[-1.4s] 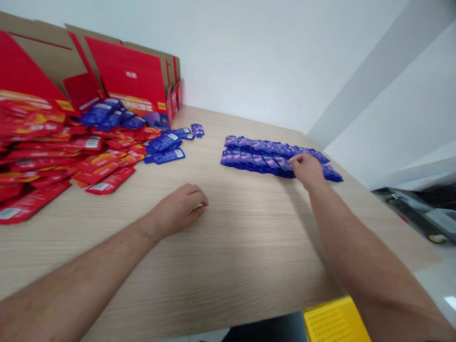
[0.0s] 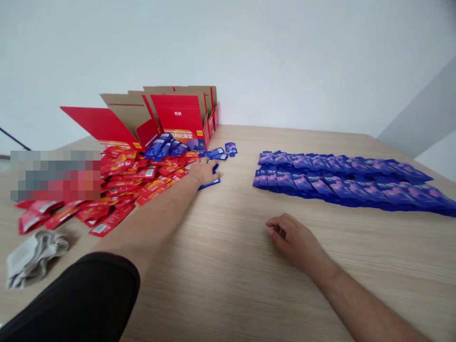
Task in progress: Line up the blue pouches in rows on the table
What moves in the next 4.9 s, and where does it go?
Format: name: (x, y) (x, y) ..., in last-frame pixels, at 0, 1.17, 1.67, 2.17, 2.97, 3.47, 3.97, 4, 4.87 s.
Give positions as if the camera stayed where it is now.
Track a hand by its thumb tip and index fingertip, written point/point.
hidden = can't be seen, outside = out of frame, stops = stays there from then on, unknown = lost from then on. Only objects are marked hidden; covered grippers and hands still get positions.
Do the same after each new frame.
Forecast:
blue pouch: hidden hidden hidden (213, 221) (213, 221) (208, 241) (222, 233) (222, 233) (216, 247)
blue pouch: hidden (200, 219) (200, 219) (200, 219) (200, 219) (190, 258) (205, 232) (204, 232) (200, 222)
blue pouch: hidden (220, 209) (220, 209) (220, 209) (220, 209) (220, 209) (239, 228) (239, 228) (224, 242)
blue pouch: (210, 182) (217, 300) stops
blue pouch: (221, 157) hidden (223, 160) (217, 181) (217, 206) stops
blue pouch: (231, 148) (232, 147) (237, 154) (234, 173) (235, 191) stops
blue pouch: (214, 153) (206, 153) (208, 164) (199, 186) (206, 204) (196, 202) stops
left hand: (223, 174)/(219, 163) (239, 156)/(235, 147) (241, 168)/(237, 161) (237, 192)/(233, 183) (206, 209)/(211, 191) (190, 296)/(194, 245) (204, 269)/(208, 228) (203, 270)/(207, 228) (201, 256)/(200, 221)
right hand: (273, 231)/(267, 227) (273, 234)/(265, 230) (273, 231)/(266, 227) (273, 228)/(266, 222) (274, 223)/(269, 217) (274, 224)/(271, 217) (276, 223)/(272, 216) (276, 223)/(272, 216) (243, 250)/(235, 229)

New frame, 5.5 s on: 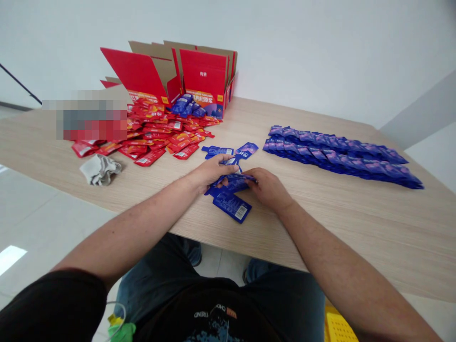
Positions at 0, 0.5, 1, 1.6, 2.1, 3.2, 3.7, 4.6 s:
blue pouch: (237, 179) (275, 158) (285, 153) (350, 146) (356, 157) (358, 159) hidden hidden
blue pouch: (229, 162) (225, 161) (225, 160) (225, 161) (228, 164) (234, 162) (248, 167) (260, 171)
left hand: (242, 167)/(236, 159) (235, 143)/(232, 148) (232, 145)/(234, 146) (237, 145)/(234, 146) (238, 149)/(236, 152) (239, 157)/(241, 146) (245, 157)/(239, 152) (261, 173)/(261, 170)
right hand: (247, 180)/(241, 176) (281, 160)/(277, 168) (288, 157)/(290, 162) (358, 150)/(360, 152) (367, 155)/(363, 159) (384, 147)/(382, 147) (248, 187)/(253, 189) (274, 167)/(277, 158)

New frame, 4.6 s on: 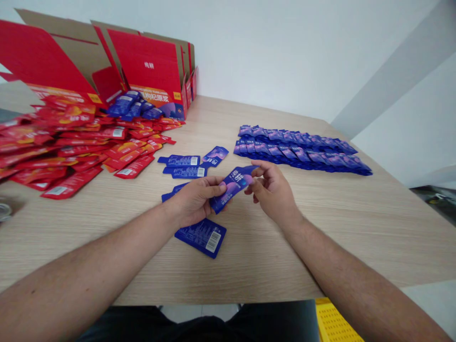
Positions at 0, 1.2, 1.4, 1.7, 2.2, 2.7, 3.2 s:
blue pouch: (231, 187) (346, 149) (341, 154) (335, 158) (351, 158) hidden hidden
left hand: (232, 189)/(233, 184) (235, 186)/(225, 181) (232, 183)/(223, 180) (230, 184)/(222, 180) (225, 178)/(217, 173) (208, 177)/(211, 166) (208, 187)/(217, 182)
right hand: (247, 178)/(249, 165) (354, 152)/(357, 153) unknown

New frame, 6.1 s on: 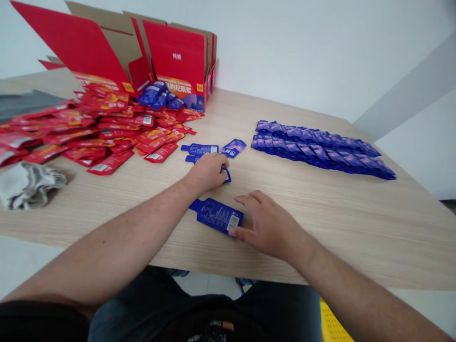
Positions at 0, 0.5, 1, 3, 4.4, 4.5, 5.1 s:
blue pouch: (219, 217) (229, 207) (275, 201) (386, 163) hidden hidden hidden
blue pouch: (225, 177) (225, 177) (225, 177) (225, 177) (225, 177) (225, 177) (210, 179)
left hand: (221, 171)/(228, 168) (220, 165)/(226, 162) (220, 166)/(223, 164) (221, 162)/(218, 162) (212, 160)/(213, 158) (212, 161)/(213, 161) (213, 165)/(214, 165)
right hand: (230, 229)/(233, 202) (244, 214)/(245, 218) (291, 205)/(285, 211) (414, 162)/(410, 165) (231, 175)/(228, 176) (230, 176)/(226, 173) (225, 179)/(223, 182)

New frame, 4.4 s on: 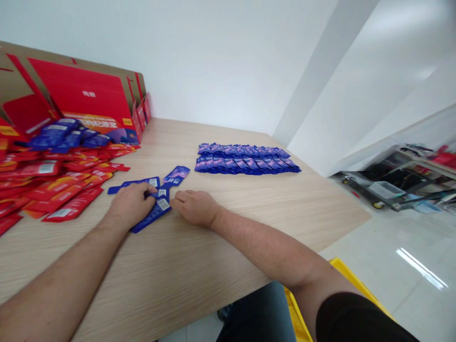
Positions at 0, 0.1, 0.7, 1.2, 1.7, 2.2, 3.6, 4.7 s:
blue pouch: (152, 215) (152, 215) (147, 221) (219, 174) (223, 153) (214, 160) (217, 165) hidden
blue pouch: (160, 193) (160, 193) (160, 193) (160, 193) (160, 193) (160, 193) (161, 197) (167, 209)
left hand: (152, 197)/(155, 193) (153, 197)/(156, 196) (154, 201)/(157, 200) (154, 202)/(158, 200) (155, 202)/(158, 201) (155, 201)/(160, 201) (157, 201)/(160, 193) (172, 203)/(174, 195)
right hand: (174, 207)/(174, 208) (174, 209)/(171, 206) (167, 215)/(167, 217) (233, 180)/(236, 183) (230, 158)/(232, 159) (222, 161)/(223, 162) unknown

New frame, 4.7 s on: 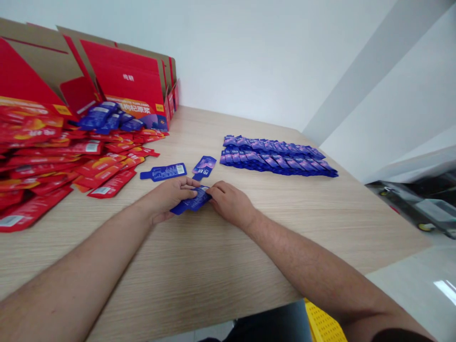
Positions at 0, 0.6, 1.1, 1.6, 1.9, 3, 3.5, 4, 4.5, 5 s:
blue pouch: (194, 199) (237, 149) (239, 152) (240, 154) (239, 155) hidden hidden hidden hidden hidden
blue pouch: (204, 166) (204, 166) (204, 166) (204, 166) (204, 166) (197, 178) (220, 186) (273, 151) (266, 157) (264, 157)
left hand: (200, 194)/(201, 186) (200, 188)/(200, 182) (199, 188)/(199, 182) (199, 189)/(199, 183) (199, 189)/(201, 184) (179, 173)/(179, 169) (189, 184)/(192, 179) (190, 184)/(193, 180) (190, 184)/(192, 181) (177, 174)/(179, 171)
right hand: (211, 199)/(206, 194) (246, 158)/(249, 163) unknown

